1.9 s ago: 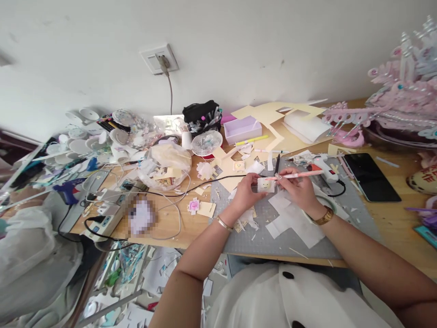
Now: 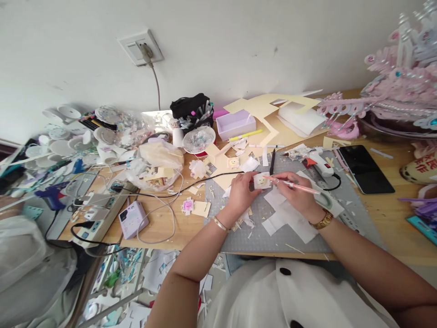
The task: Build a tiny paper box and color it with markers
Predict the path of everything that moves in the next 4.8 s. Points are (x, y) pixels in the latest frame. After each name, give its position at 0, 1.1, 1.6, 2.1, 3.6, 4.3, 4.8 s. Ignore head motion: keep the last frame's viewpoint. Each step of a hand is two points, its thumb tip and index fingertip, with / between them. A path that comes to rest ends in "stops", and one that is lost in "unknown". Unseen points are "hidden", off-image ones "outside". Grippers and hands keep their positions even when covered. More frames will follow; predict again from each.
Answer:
slim pink pen: (296, 186) (289, 171) (257, 149) hidden (253, 150) stops
black marker with teal end: hidden hidden hidden hidden (274, 155) (310, 204) (300, 192)
black and teal marker cap: hidden hidden hidden hidden (248, 169) (272, 222) (269, 208)
left hand: (260, 191)/(258, 175) (262, 193)/(257, 178) (263, 190)/(255, 174) (256, 180)/(252, 173) (251, 174)/(244, 163) (280, 226)/(267, 233) (280, 215)/(265, 215)
right hand: (275, 180)/(272, 180) (276, 178)/(277, 181) (262, 152)/(263, 152) (225, 127)/(219, 125) (294, 135)/(298, 142) (293, 197)/(300, 213) (280, 189)/(290, 203)

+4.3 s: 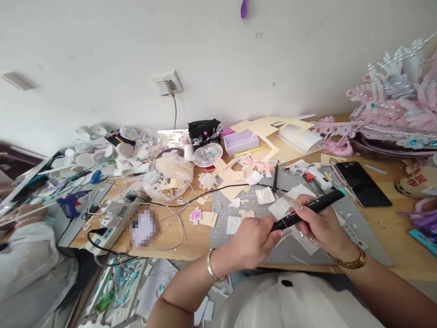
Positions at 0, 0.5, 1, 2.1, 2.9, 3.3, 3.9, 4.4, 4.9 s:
black marker with teal end: (309, 210) (300, 200) hidden (299, 191) stops
black and teal marker cap: (276, 227) (273, 216) (244, 216) (233, 197) stops
left hand: (283, 230)/(272, 239) (283, 222)/(270, 223) (248, 213)/(245, 228) (262, 204)/(260, 189) stops
right hand: (293, 202)/(300, 218) (282, 196)/(291, 210) unknown

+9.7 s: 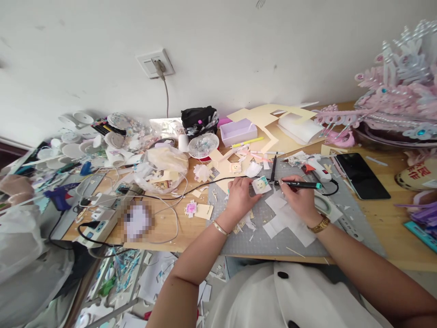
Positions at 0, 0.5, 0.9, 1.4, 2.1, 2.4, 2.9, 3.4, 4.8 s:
left hand: (260, 195)/(254, 184) (260, 195)/(253, 184) (260, 195)/(253, 184) (259, 195)/(253, 184) (258, 195)/(253, 184) (258, 195)/(252, 184) (259, 195)/(252, 183) (259, 195)/(252, 183) (262, 182)/(268, 192)

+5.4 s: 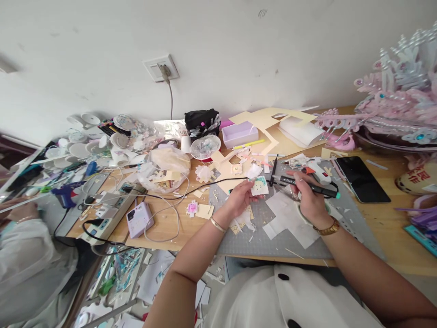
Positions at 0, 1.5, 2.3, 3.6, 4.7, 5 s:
black marker with teal end: (306, 186) (296, 191) stops
right hand: (295, 175)/(286, 176) (279, 184)/(280, 193) (278, 184)/(281, 194) (280, 184)/(278, 187) stops

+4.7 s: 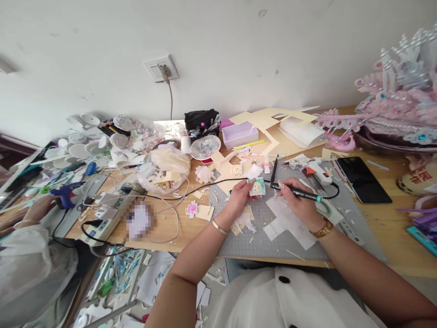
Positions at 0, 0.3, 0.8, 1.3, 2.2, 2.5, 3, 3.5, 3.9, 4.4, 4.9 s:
black marker with teal end: (296, 191) (297, 192) (295, 192) (294, 193) (292, 196) (291, 195) (288, 197) (288, 197) (285, 197) (282, 200) (280, 201)
right hand: (280, 185)/(278, 187) (280, 185)/(278, 188) (279, 186)/(276, 187) (278, 187)/(278, 194) (276, 190)/(278, 198) (277, 189)/(278, 197) (275, 191)/(274, 196) (274, 192)/(273, 196) (271, 194)/(269, 195) (268, 196)/(266, 196) (265, 197)/(263, 196)

